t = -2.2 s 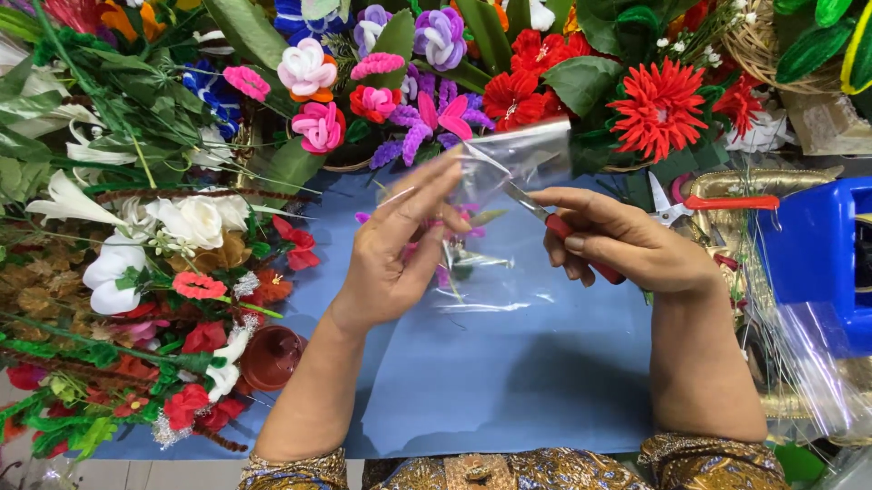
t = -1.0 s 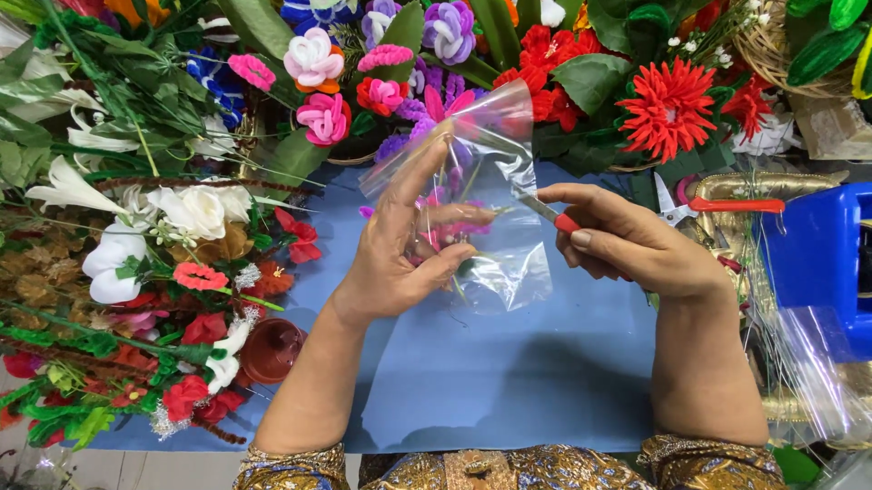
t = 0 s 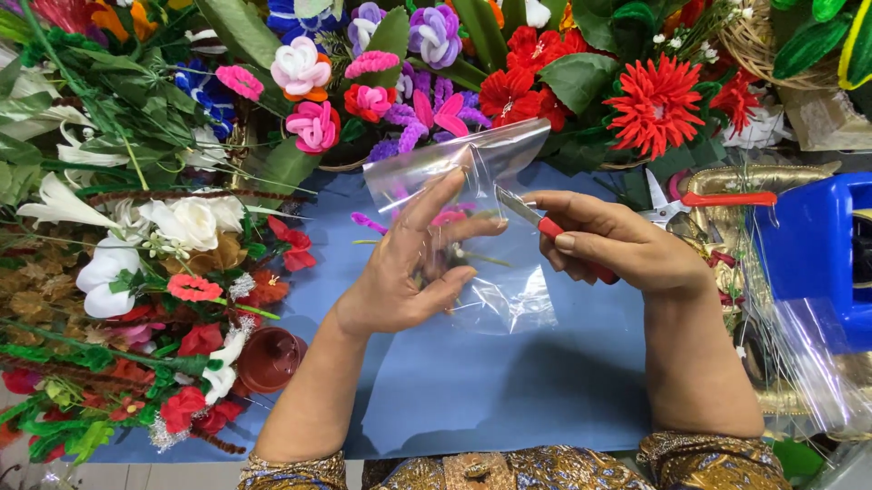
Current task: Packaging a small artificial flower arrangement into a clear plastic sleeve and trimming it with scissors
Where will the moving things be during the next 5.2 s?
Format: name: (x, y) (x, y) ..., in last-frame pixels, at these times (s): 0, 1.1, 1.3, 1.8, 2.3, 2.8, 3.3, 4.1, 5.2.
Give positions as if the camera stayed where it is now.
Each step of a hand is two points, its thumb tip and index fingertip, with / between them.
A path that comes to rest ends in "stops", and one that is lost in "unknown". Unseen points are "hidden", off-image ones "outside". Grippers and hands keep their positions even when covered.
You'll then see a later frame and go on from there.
clear plastic sleeve: (474, 225) (474, 226) (483, 236) (468, 233) (465, 223) (466, 222) (472, 226) (468, 222) (454, 221)
red-handled craft knife: (552, 230) (566, 221) (566, 221) (552, 226) (559, 221) (564, 216) (560, 223) (561, 222) (542, 232)
left hand: (474, 268)/(460, 178) (465, 270)/(456, 171) (474, 274)/(472, 184) (455, 246)/(459, 174) (453, 246)/(439, 160) (450, 245)/(433, 156) (458, 251)/(448, 166) (459, 245)/(439, 151) (452, 232)/(448, 161)
right hand: (560, 239)/(524, 197) (573, 229)/(540, 189) (574, 228)/(542, 188) (563, 234)/(526, 197) (565, 230)/(532, 195) (571, 225)/(540, 189) (563, 224)/(525, 197) (565, 222)/(529, 183) (549, 239)/(510, 205)

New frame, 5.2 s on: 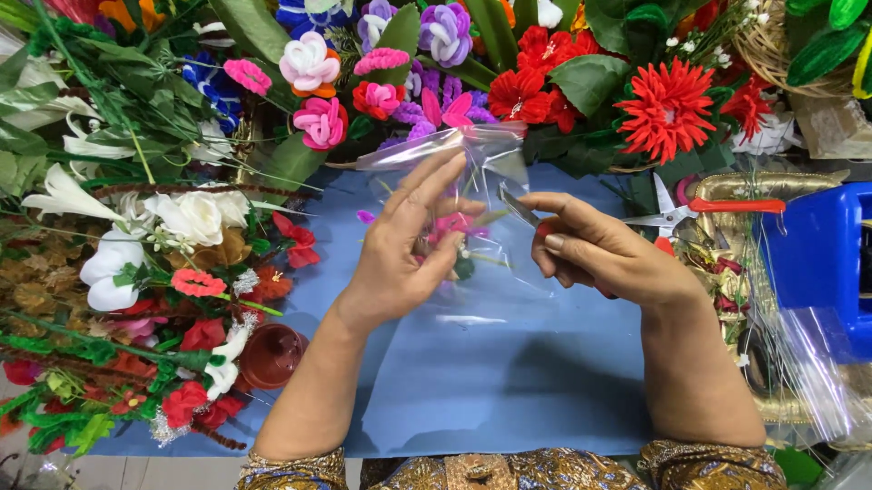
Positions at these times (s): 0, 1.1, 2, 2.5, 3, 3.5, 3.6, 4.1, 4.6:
clear plastic sleeve: (463, 222) (467, 234) (472, 263) (469, 264) (473, 238) (473, 237) (474, 238) (474, 242) (474, 250)
red-handled craft knife: (550, 234) (571, 224) (576, 234) (592, 229) (586, 229) (590, 227) (586, 227) (597, 223) (595, 225)
left hand: (461, 233)/(459, 160) (452, 240)/(452, 154) (463, 261)/(483, 184) (455, 263)/(481, 189) (450, 269)/(480, 184) (450, 269)/(477, 184) (453, 272)/(486, 185) stops
right hand: (558, 241)/(518, 206) (574, 225)/(541, 193) (577, 236)/(533, 205) (596, 233)/(556, 206) (589, 230)/(548, 203) (595, 232)/(557, 200) (590, 230)/(549, 194) (601, 229)/(565, 194) (600, 229)/(564, 197)

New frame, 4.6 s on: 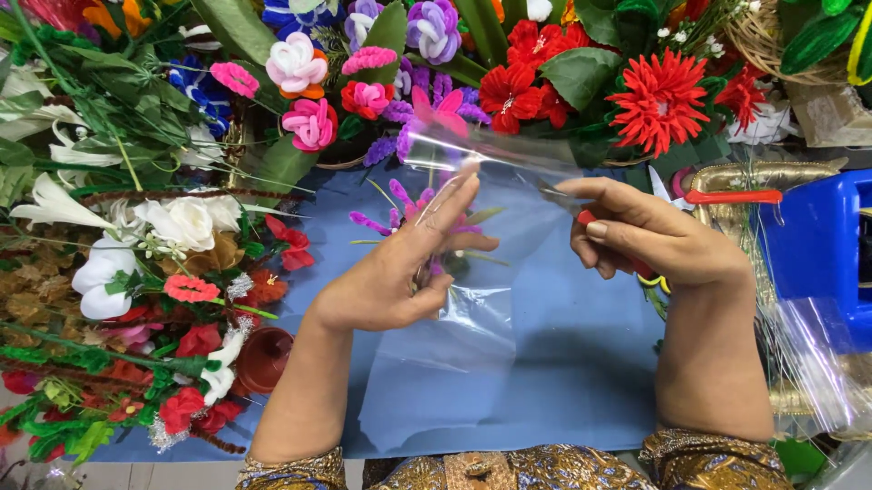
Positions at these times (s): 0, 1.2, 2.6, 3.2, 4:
clear plastic sleeve: (466, 249) (445, 253) (421, 205) (403, 204) (412, 224)
red-handled craft knife: (589, 220) (538, 245) (475, 272) (501, 255) (523, 226)
left hand: (441, 273)/(476, 184) (473, 254)/(467, 186) (400, 191)/(416, 152) (426, 181)/(458, 153) (535, 233)/(444, 119)
right hand: (594, 224)/(557, 193) (534, 231)/(515, 180) (470, 265)/(444, 221) (493, 245)/(469, 201) (521, 219)/(507, 164)

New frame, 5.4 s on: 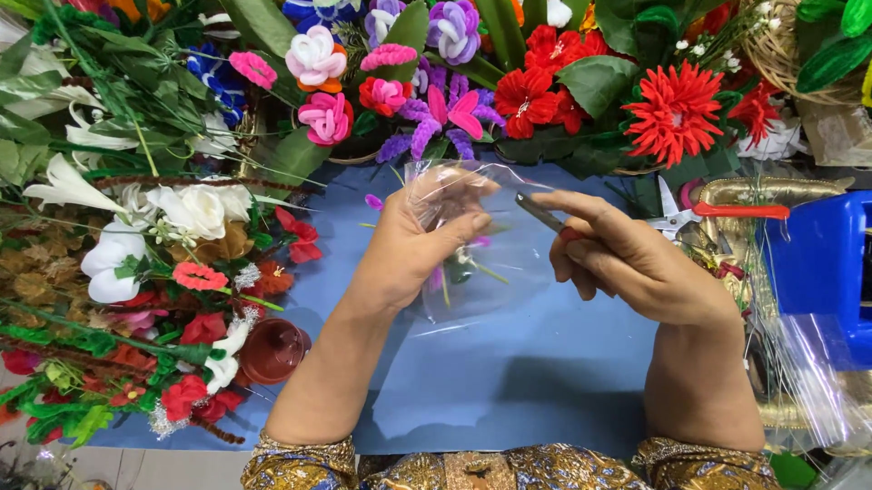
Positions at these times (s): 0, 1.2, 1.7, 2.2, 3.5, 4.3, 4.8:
clear plastic sleeve: (470, 238) (487, 243) (492, 257) (473, 258) (462, 277) (466, 290) (462, 294)
left hand: (488, 219)/(491, 192) (458, 196)/(465, 192) (500, 227)/(480, 195) (497, 231)/(489, 199) (505, 224)/(498, 224) (510, 235)/(503, 231) (521, 250)/(497, 239)
right hand: (577, 244)/(535, 199) (583, 247)/(547, 210) (563, 242)/(532, 214) (557, 244)/(525, 223) (574, 249)/(556, 250) (591, 254)/(571, 255) (591, 258)/(546, 225)

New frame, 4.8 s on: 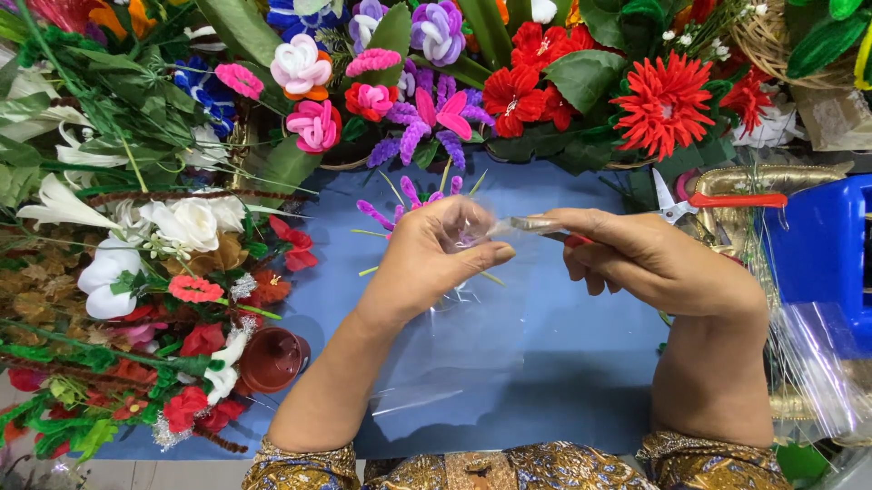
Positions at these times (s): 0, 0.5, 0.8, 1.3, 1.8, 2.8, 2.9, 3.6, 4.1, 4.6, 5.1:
clear plastic sleeve: (452, 297) (453, 270) (458, 275) (458, 272) (469, 270) (465, 278) (470, 278) (474, 275) (469, 285) (448, 258) (433, 243)
red-handled craft knife: (574, 241) (571, 240) (570, 242) (563, 242) (559, 247) (571, 256) (572, 253) (580, 250) (574, 257) (569, 243) (546, 242)
left hand: (509, 250)/(485, 241) (461, 199)/(469, 215) (468, 208)/(466, 214) (497, 240)/(478, 201) (502, 240)/(484, 216) (511, 259)/(496, 235) (509, 256)/(497, 232) (504, 246)/(489, 218) (504, 273)/(498, 233) (422, 192)/(435, 201) (379, 179)/(397, 171)
right hand: (580, 255)/(535, 224) (588, 249)/(535, 221) (582, 253)/(536, 231) (575, 252)/(531, 227) (565, 252)/(526, 230) (579, 265)/(535, 230) (584, 259)/(530, 233) (584, 258)/(539, 221) (591, 268)/(536, 248) (583, 250)/(539, 232) (555, 253)/(517, 227)

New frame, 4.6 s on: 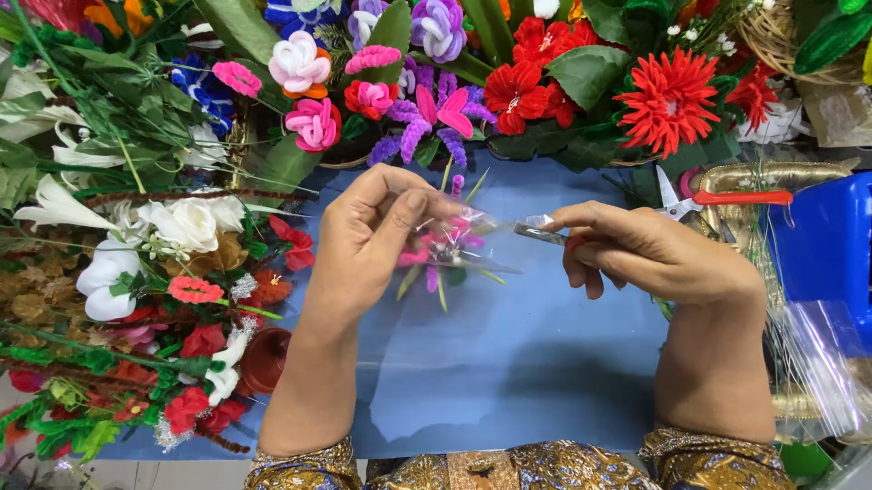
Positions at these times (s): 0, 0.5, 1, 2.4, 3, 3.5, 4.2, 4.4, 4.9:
clear plastic sleeve: (450, 259) (435, 244) (543, 262) (564, 194) (516, 188) (496, 177) (427, 202) (435, 195) (445, 187)
red-handled craft knife: (572, 242) (548, 242) (672, 252) (686, 209) (589, 182) (604, 234) (530, 241) (532, 238) (536, 234)
small pink and purple flower arrangement: (437, 237) (437, 237) (437, 237) (361, 210) stops
left hand: (423, 192)/(436, 201) (379, 180)/(397, 171) (352, 288)/(348, 294) (387, 253)/(314, 225) (443, 328)/(434, 302) (542, 326)/(529, 207) (498, 184)/(501, 148) (507, 195)/(497, 149) (508, 195)/(490, 151)
right hand: (586, 250)/(542, 232) (558, 253)/(519, 227) (681, 270)/(663, 239) (696, 228)/(679, 170) (589, 191)/(571, 156) (613, 231)/(599, 178) (527, 225)/(527, 194) stops

